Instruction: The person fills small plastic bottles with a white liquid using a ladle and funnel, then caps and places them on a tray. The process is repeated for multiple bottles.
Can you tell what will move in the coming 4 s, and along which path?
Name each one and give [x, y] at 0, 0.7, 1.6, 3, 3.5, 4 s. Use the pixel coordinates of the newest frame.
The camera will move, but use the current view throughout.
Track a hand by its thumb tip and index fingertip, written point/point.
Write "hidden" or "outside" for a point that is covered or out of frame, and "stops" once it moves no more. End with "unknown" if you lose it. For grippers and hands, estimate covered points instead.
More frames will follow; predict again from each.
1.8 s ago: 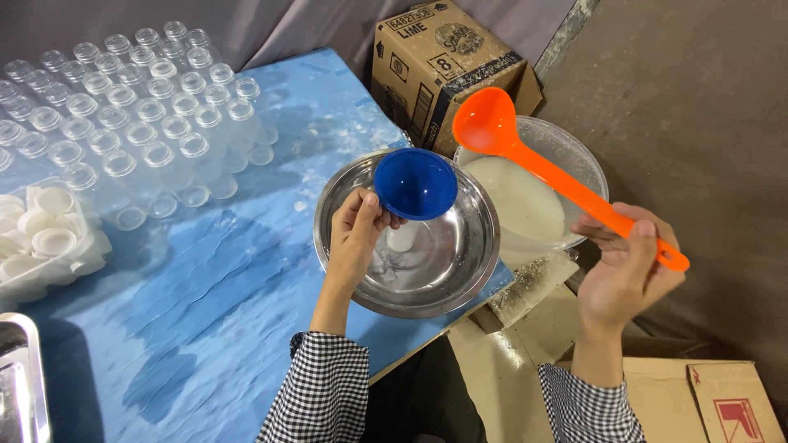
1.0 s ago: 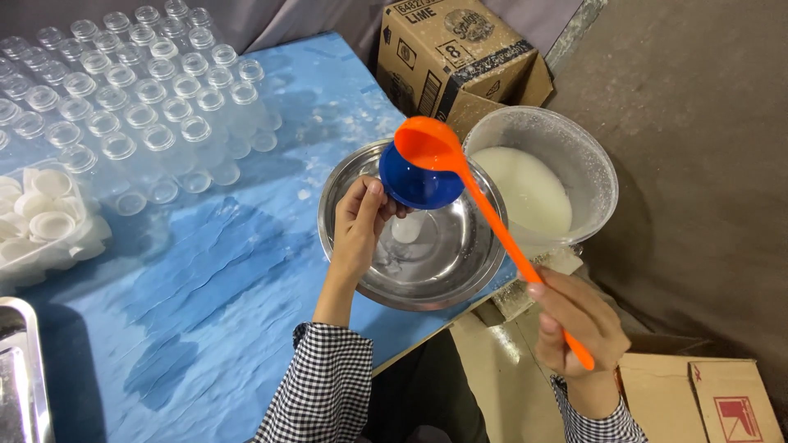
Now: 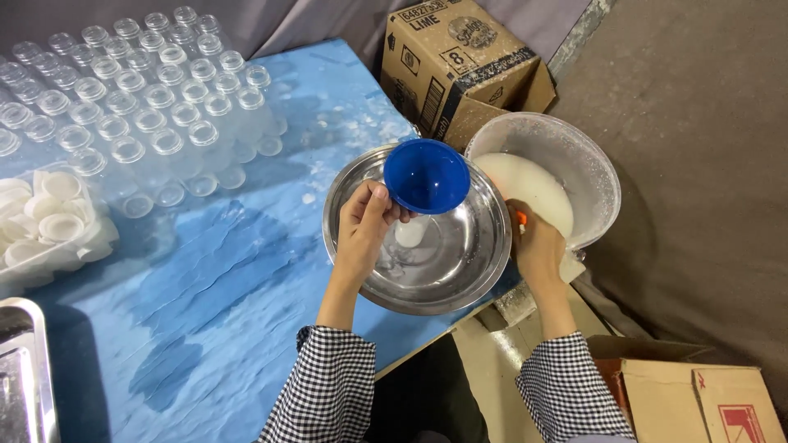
orange plastic ladle: [521, 218] [538, 185] [568, 180] [485, 228] [570, 173] [510, 209]
right hand: [511, 212]/[509, 204] [594, 205]/[573, 199] [671, 221]/[636, 212] [547, 313]/[537, 291] [626, 267]/[618, 246] [516, 216]/[514, 213]

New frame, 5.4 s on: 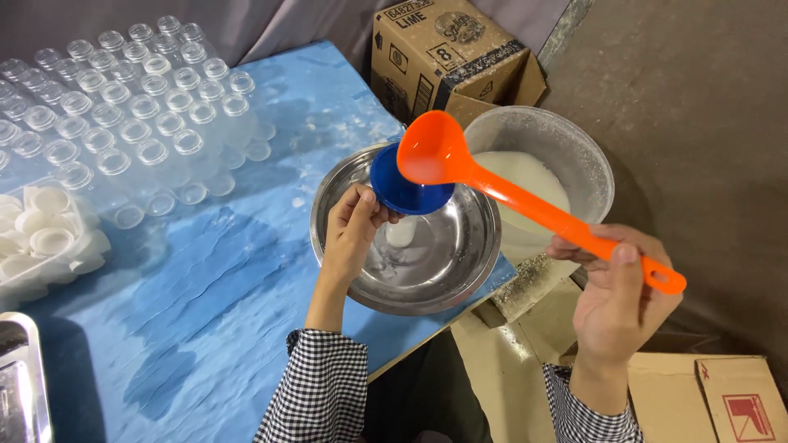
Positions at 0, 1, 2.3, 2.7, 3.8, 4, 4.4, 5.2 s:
orange plastic ladle: [515, 197] [469, 226] [512, 189] [525, 184] [502, 211] [493, 212] [489, 212] [561, 155]
right hand: [625, 247]/[594, 234] [536, 321]/[523, 298] [552, 199]/[537, 192] [582, 206]/[565, 199] [599, 255]/[573, 242] [583, 279]/[564, 259] [574, 295]/[556, 274] [601, 214]/[597, 199]

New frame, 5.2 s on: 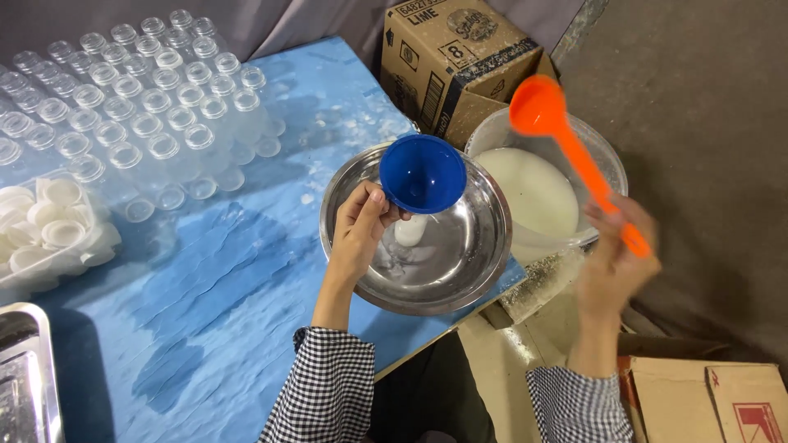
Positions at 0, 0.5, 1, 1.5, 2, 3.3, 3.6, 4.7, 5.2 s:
orange plastic ladle: [576, 154] [525, 214] [545, 183] [571, 174] [510, 209] [507, 206] [572, 154] [548, 181] [537, 189]
right hand: [616, 214]/[612, 198] [513, 208]/[508, 204] [598, 205]/[580, 200] [678, 221]/[645, 211] [604, 253]/[580, 239] [596, 300]/[575, 281] [620, 220]/[612, 203] [599, 203]/[582, 196] [591, 211]/[574, 206]

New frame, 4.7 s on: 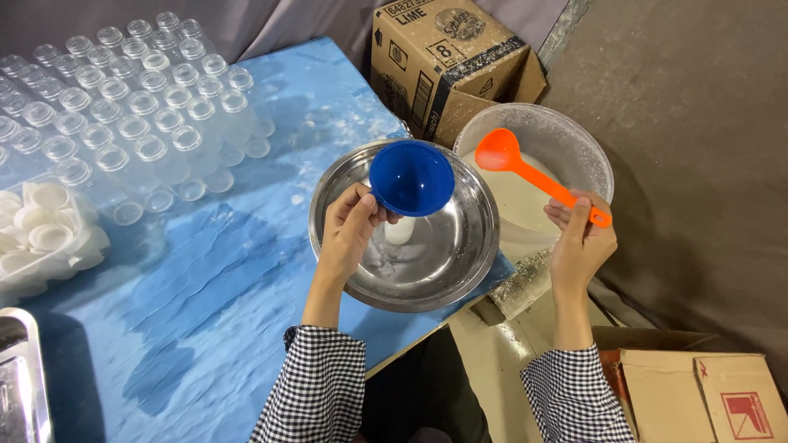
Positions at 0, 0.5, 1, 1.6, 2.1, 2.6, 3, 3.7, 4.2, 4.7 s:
orange plastic ladle: [536, 177] [525, 186] [547, 173] [493, 210] [479, 220] [535, 165] [516, 180] [531, 180] [526, 193] [546, 177]
right hand: [585, 198]/[569, 192] [579, 206]/[562, 201] [653, 223]/[625, 210] [587, 296]/[567, 278] [558, 283]/[541, 269] [636, 276]/[628, 251] [541, 190]/[536, 186] [581, 194]/[566, 190] [575, 211]/[559, 207] [612, 209]/[592, 200]

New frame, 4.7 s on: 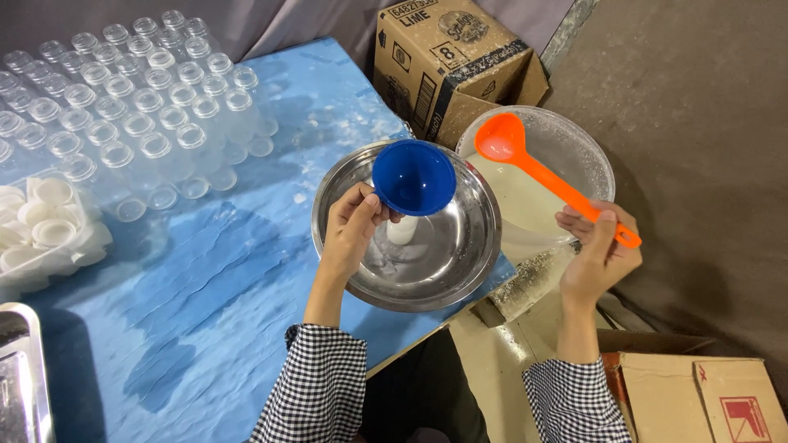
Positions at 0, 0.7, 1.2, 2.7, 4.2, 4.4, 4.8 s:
orange plastic ladle: [548, 178] [502, 204] [488, 208] [538, 164] [558, 174] [549, 172] [503, 203]
right hand: [614, 211]/[594, 202] [604, 247]/[576, 235] [578, 281]/[560, 261] [562, 204]/[557, 196] [633, 213]/[613, 203] [654, 221]/[624, 211] [606, 246]/[579, 235]

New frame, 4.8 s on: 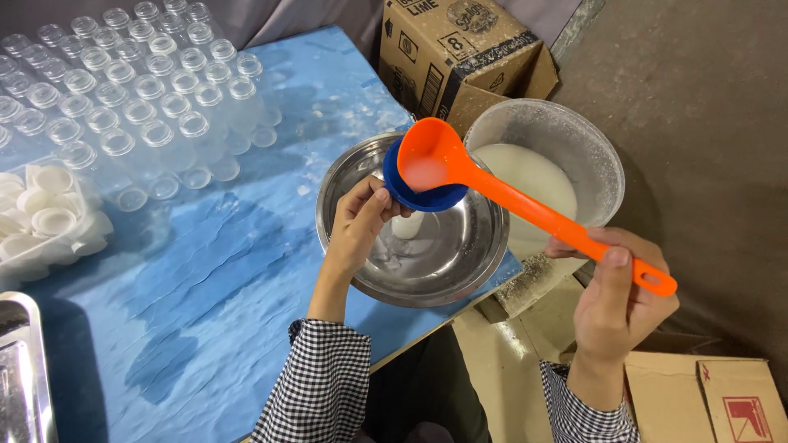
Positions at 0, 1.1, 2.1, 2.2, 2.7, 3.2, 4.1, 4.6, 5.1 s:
orange plastic ladle: [513, 201] [496, 209] [518, 209] [519, 208] [555, 174] [571, 166] [507, 197] [490, 213] [496, 212]
right hand: [620, 247]/[592, 235] [577, 292]/[560, 271] [520, 208]/[517, 207] [525, 203]/[519, 203] [622, 200]/[604, 193] [669, 215]/[642, 206] [608, 306]/[590, 279] [567, 294]/[553, 272] [586, 287]/[570, 268]

